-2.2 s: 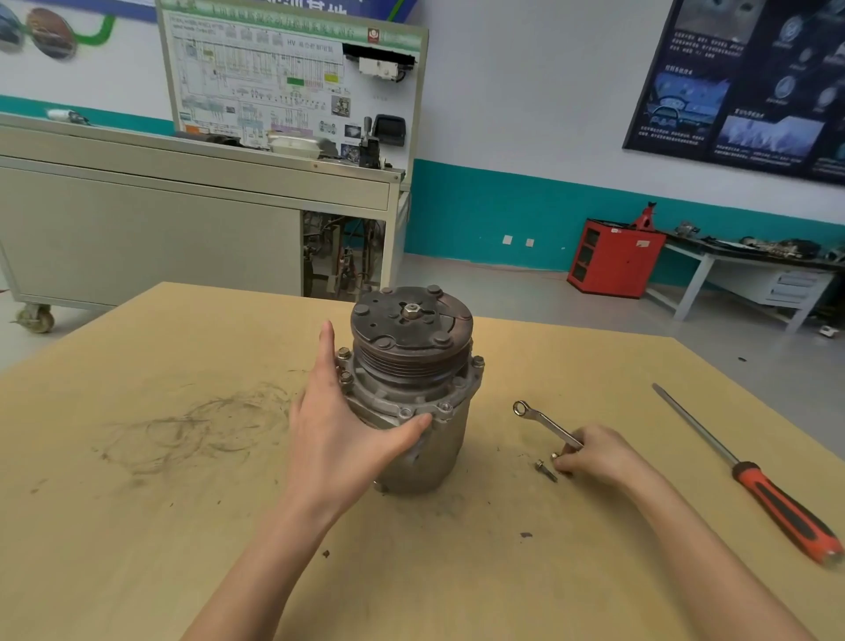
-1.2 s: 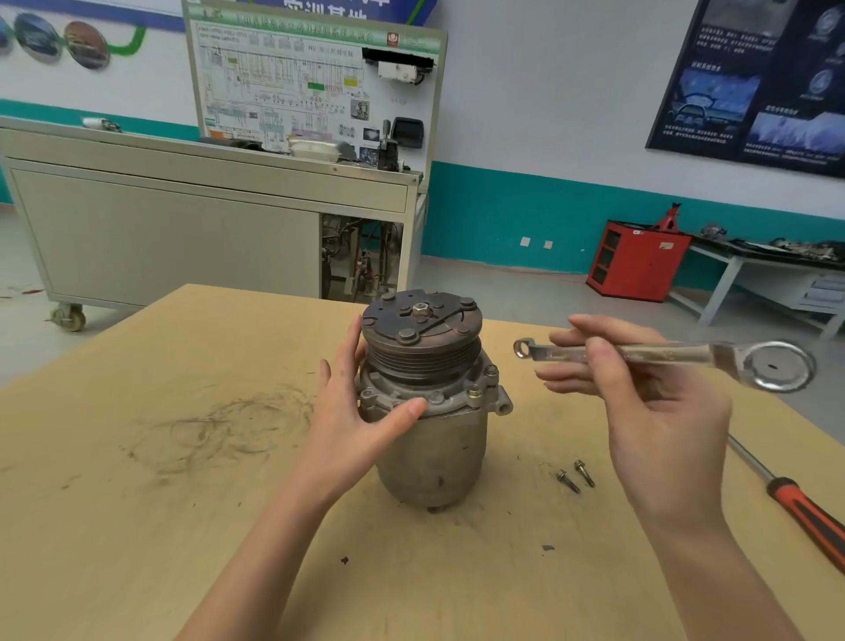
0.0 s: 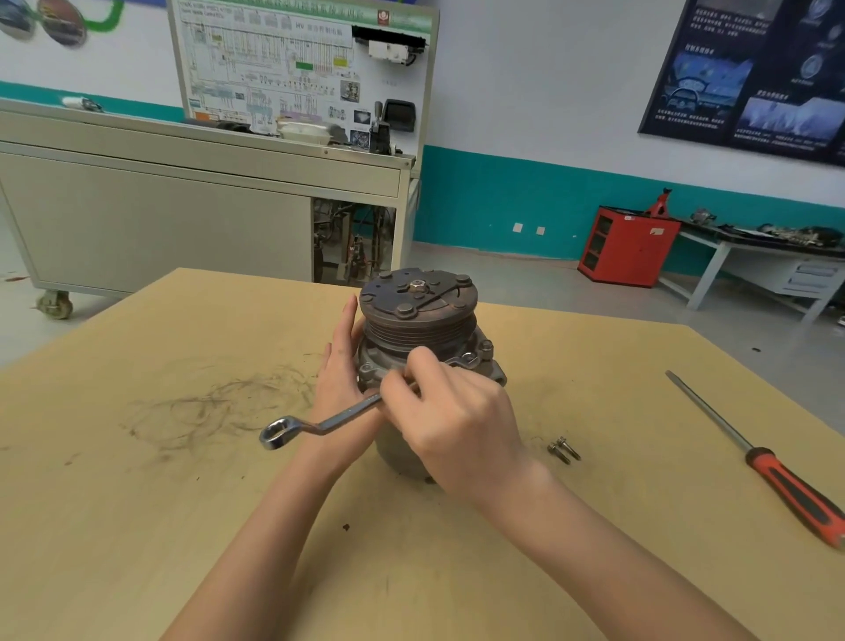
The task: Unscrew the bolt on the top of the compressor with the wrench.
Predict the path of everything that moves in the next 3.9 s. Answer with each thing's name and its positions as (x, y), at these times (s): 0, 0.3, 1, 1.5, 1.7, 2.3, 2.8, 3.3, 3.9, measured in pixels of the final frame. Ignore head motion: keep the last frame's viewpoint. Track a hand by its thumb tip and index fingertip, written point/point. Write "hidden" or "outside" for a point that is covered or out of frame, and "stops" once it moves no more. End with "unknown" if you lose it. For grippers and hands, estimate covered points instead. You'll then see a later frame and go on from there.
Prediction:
silver double-ended ring wrench: (379, 397) (385, 402) (608, 358) (521, 393) (456, 408) (371, 394) (479, 439) (511, 313) (405, 378)
right hand: (409, 367)/(410, 384) (409, 373)/(417, 387) (570, 332)/(551, 355) (477, 373)/(478, 367) (451, 375)/(459, 372) (423, 368)/(404, 392) (448, 394)/(459, 389) (509, 297)/(498, 307) (439, 352)/(442, 366)

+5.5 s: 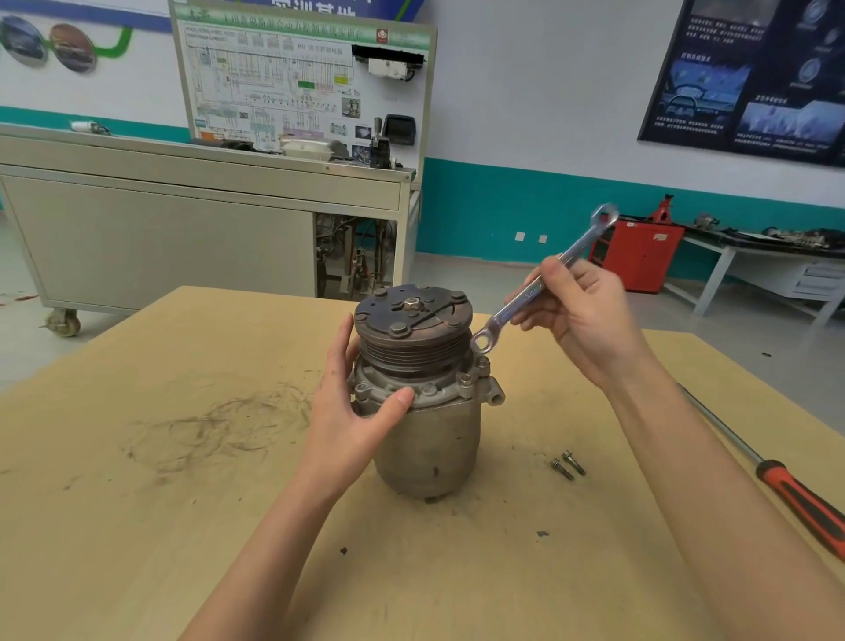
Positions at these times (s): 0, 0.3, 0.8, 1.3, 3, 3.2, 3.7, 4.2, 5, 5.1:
silver double-ended ring wrench: (543, 280) (418, 378) (361, 405) (437, 442) (517, 440) (565, 340) (533, 280) (387, 417) (536, 287) (562, 277)
right hand: (542, 260)/(521, 281) (427, 361)/(443, 370) (430, 363)/(404, 381) (438, 403)/(445, 405) (461, 405)/(457, 406) (536, 334)/(511, 341) (526, 263)/(503, 288) (415, 385)/(427, 397) (533, 269)/(516, 287) (531, 267)/(528, 287)

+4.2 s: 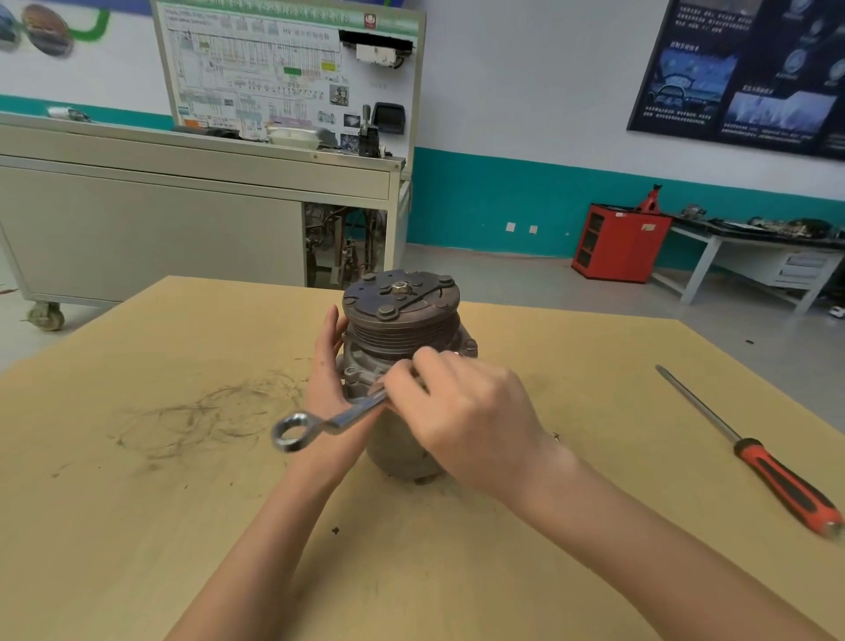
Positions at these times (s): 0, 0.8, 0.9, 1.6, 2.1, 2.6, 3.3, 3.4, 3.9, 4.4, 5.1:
silver double-ended ring wrench: (376, 398) (523, 270) (547, 259) (458, 406) (548, 288) (407, 419) (484, 434) (568, 389) (490, 294) (409, 394) (552, 377)
left hand: (416, 373)/(338, 299) (398, 372)/(337, 295) (398, 372)/(337, 296) (399, 372)/(340, 299) (398, 371)/(335, 299) (399, 371)/(339, 299) (397, 372)/(338, 300) (398, 368)/(338, 297) (399, 371)/(336, 298) (410, 369)/(340, 301) (398, 370)/(337, 298)
right hand: (403, 366)/(415, 377) (519, 253)/(503, 271) (516, 250)/(513, 270) (441, 364)/(446, 366) (528, 282)/(512, 294) (424, 372)/(427, 370) (452, 389)/(452, 380) (513, 367)/(491, 366) (485, 278)/(481, 285) (426, 344)/(430, 358) (498, 357)/(474, 362)

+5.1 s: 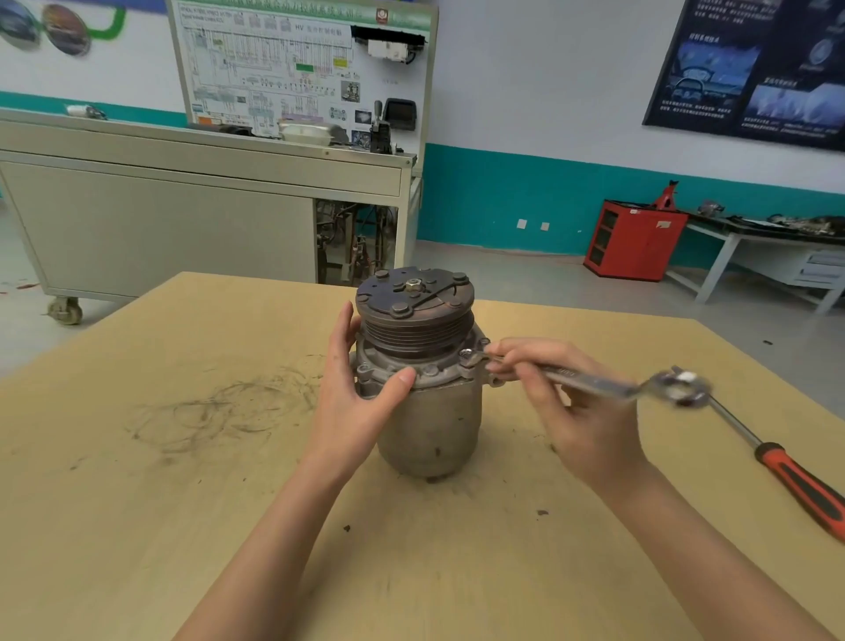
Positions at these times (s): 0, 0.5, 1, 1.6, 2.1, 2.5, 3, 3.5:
silver double-ended ring wrench: (570, 378) (501, 296) (416, 403) (565, 326) (596, 257) (443, 422) (411, 422) (389, 419)
right hand: (514, 357)/(490, 361) (495, 278)/(490, 291) (433, 356)/(441, 374) (540, 327)/(524, 323) (584, 241)/(555, 255) (451, 396)/(446, 376) (425, 390)/(423, 376) (410, 378)/(411, 378)

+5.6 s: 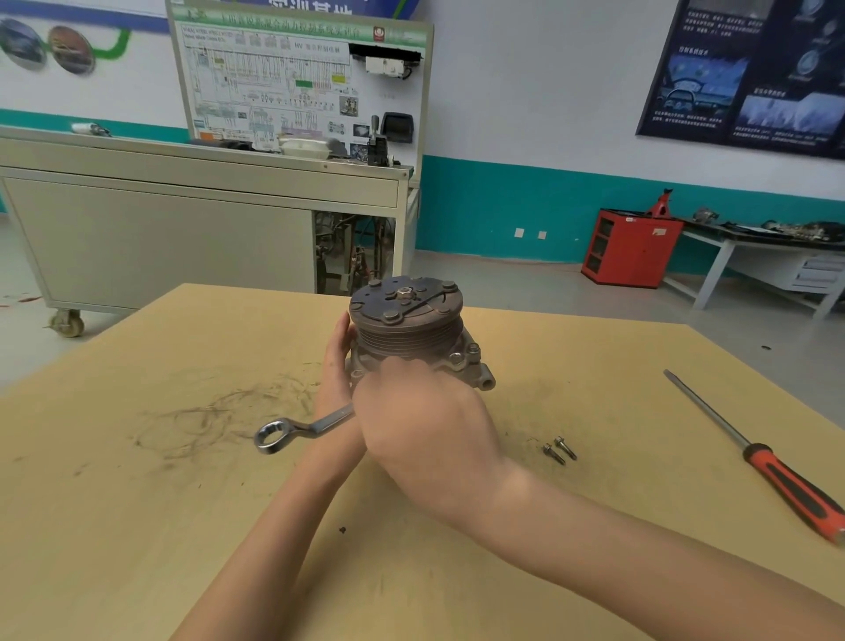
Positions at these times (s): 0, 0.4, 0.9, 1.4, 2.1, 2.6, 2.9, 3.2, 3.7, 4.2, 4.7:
silver double-ended ring wrench: (354, 410) (432, 356) (496, 312) (444, 336) (534, 407) (506, 288) (439, 317) (366, 386) (344, 402) (534, 394) (521, 266)

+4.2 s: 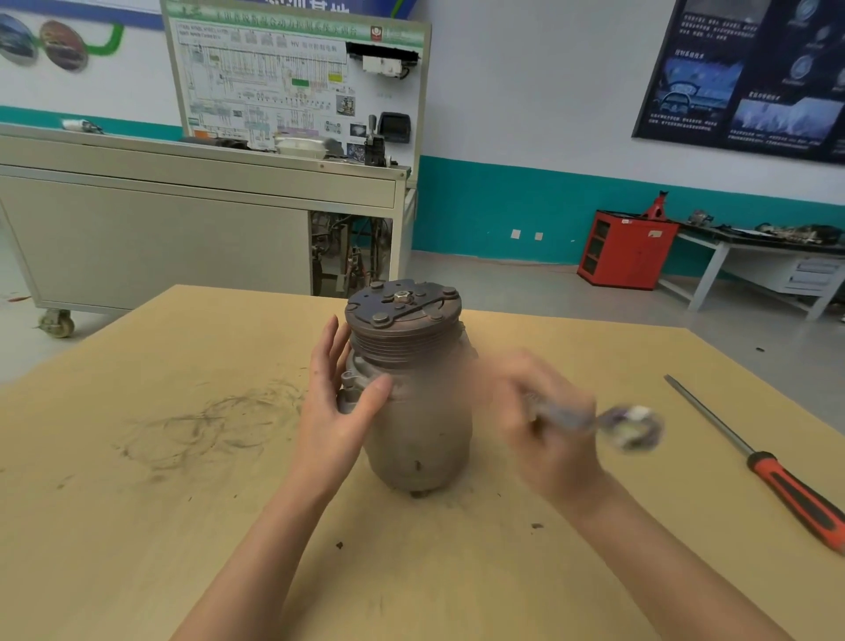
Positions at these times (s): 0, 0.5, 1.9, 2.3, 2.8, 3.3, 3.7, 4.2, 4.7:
silver double-ended ring wrench: (544, 408) (527, 271) (555, 392) (490, 307) (452, 367) (519, 277) (376, 391) (403, 440) (541, 271)
right hand: (476, 371)/(449, 397) (522, 247)/(499, 268) (499, 367)/(467, 374) (485, 286)/(478, 288) (422, 375)/(441, 356) (493, 280)/(480, 304) (409, 382)/(411, 380) (407, 398)/(410, 397) (532, 256)/(510, 279)

